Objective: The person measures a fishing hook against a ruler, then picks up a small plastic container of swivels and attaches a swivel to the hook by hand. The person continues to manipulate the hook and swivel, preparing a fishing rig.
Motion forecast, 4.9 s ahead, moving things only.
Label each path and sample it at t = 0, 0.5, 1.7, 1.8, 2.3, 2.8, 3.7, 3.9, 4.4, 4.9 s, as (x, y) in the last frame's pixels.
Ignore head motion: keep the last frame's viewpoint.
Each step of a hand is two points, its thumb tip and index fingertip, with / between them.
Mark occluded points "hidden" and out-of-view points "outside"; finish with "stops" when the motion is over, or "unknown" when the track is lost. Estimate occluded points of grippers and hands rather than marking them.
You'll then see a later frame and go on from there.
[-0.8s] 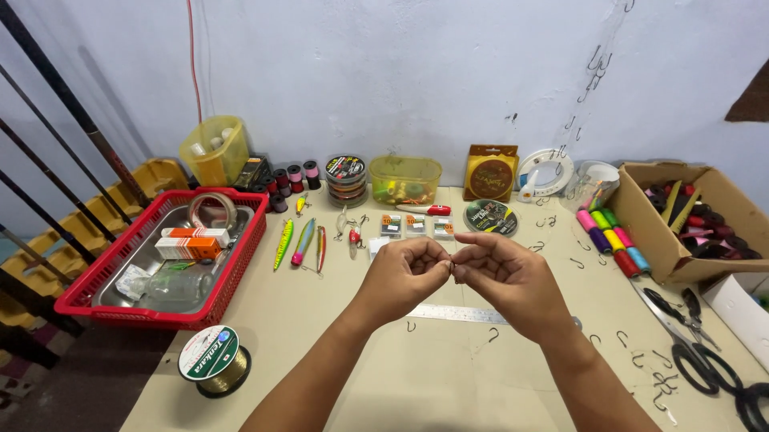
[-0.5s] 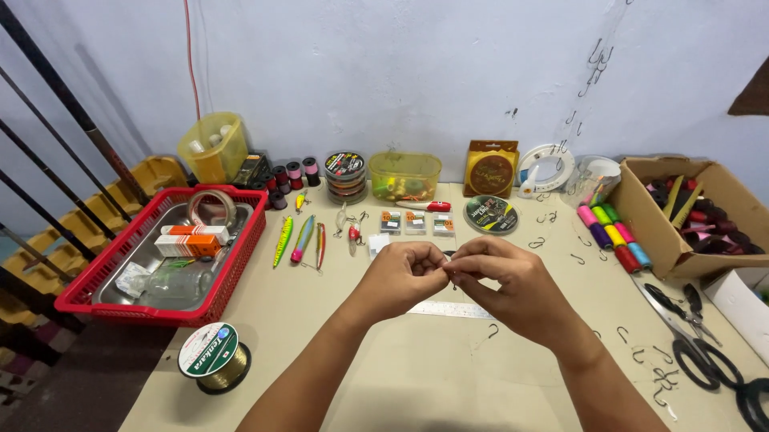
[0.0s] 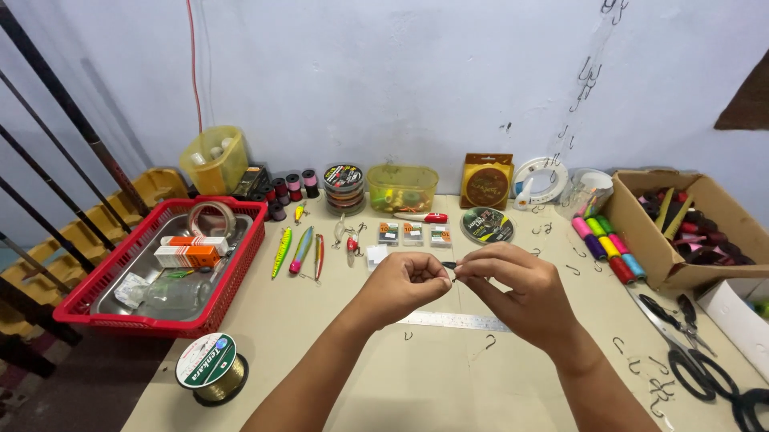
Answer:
dark fishing hook: (455, 280) (455, 283) (460, 268) (464, 266) (467, 262) (458, 260) (466, 256) (460, 255) (450, 263) (441, 288)
dark fishing hook: (407, 338) (412, 355) (406, 340) (406, 333) (403, 333) hidden hidden hidden hidden hidden
thin clear fishing line: (452, 281) (454, 288) (442, 258) (444, 257) (448, 261) hidden hidden hidden hidden hidden
left hand: (446, 287)/(448, 286) (448, 294)/(450, 295) (426, 250)/(421, 258) (426, 250)/(421, 258) (431, 265)/(432, 263) (443, 271)/(444, 271) (439, 267)/(442, 265) (439, 268)/(442, 264) (438, 266)/(443, 261) (441, 288)/(442, 289)
right hand: (463, 273)/(457, 273) (462, 274)/(453, 278) (464, 275)/(467, 276) (467, 274)/(471, 271) (479, 266)/(483, 261) (480, 256)/(476, 244) (470, 261)/(470, 240) (468, 266)/(468, 246) (458, 275)/(458, 257) (453, 293)/(439, 282)

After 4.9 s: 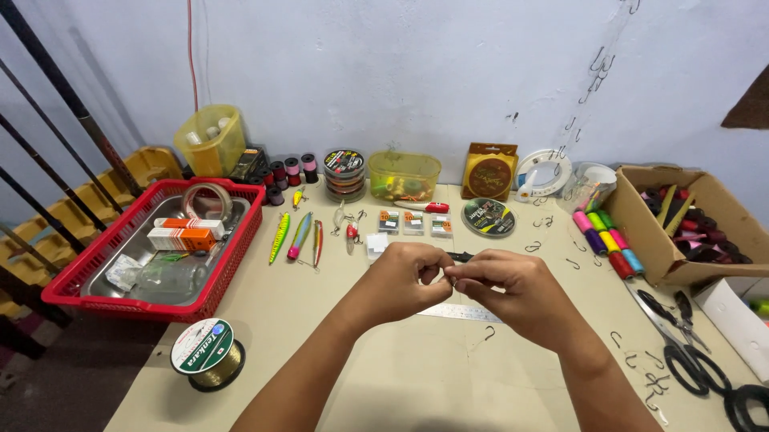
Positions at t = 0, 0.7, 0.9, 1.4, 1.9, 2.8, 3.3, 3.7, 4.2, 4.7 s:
dark fishing hook: (449, 278) (474, 252) (471, 250) (461, 258) (455, 279) (483, 246) (494, 237) (502, 232) (517, 229) (528, 232)
dark fishing hook: hidden hidden hidden hidden hidden (395, 322) (400, 319) (409, 321) (420, 324) (431, 336)
thin clear fishing line: hidden hidden hidden hidden hidden (460, 251) (467, 245) (473, 237) (479, 238) (497, 248)
left hand: (449, 279)/(450, 279) (451, 268)/(452, 267) (455, 266)/(458, 265) (453, 264)/(455, 263) (450, 281)/(446, 281) (442, 261)/(443, 258) (444, 254)/(445, 249) (447, 239)/(437, 272) (442, 245)/(425, 282) (467, 262)/(424, 289)
right hand: (461, 284)/(448, 273) (482, 259)/(480, 245) (477, 260)/(480, 241) (471, 266)/(471, 251) (468, 283)/(453, 270) (495, 249)/(488, 245) (510, 240)/(503, 236) (519, 237)/(510, 233) (530, 231)/(523, 227) (537, 225)/(531, 228)

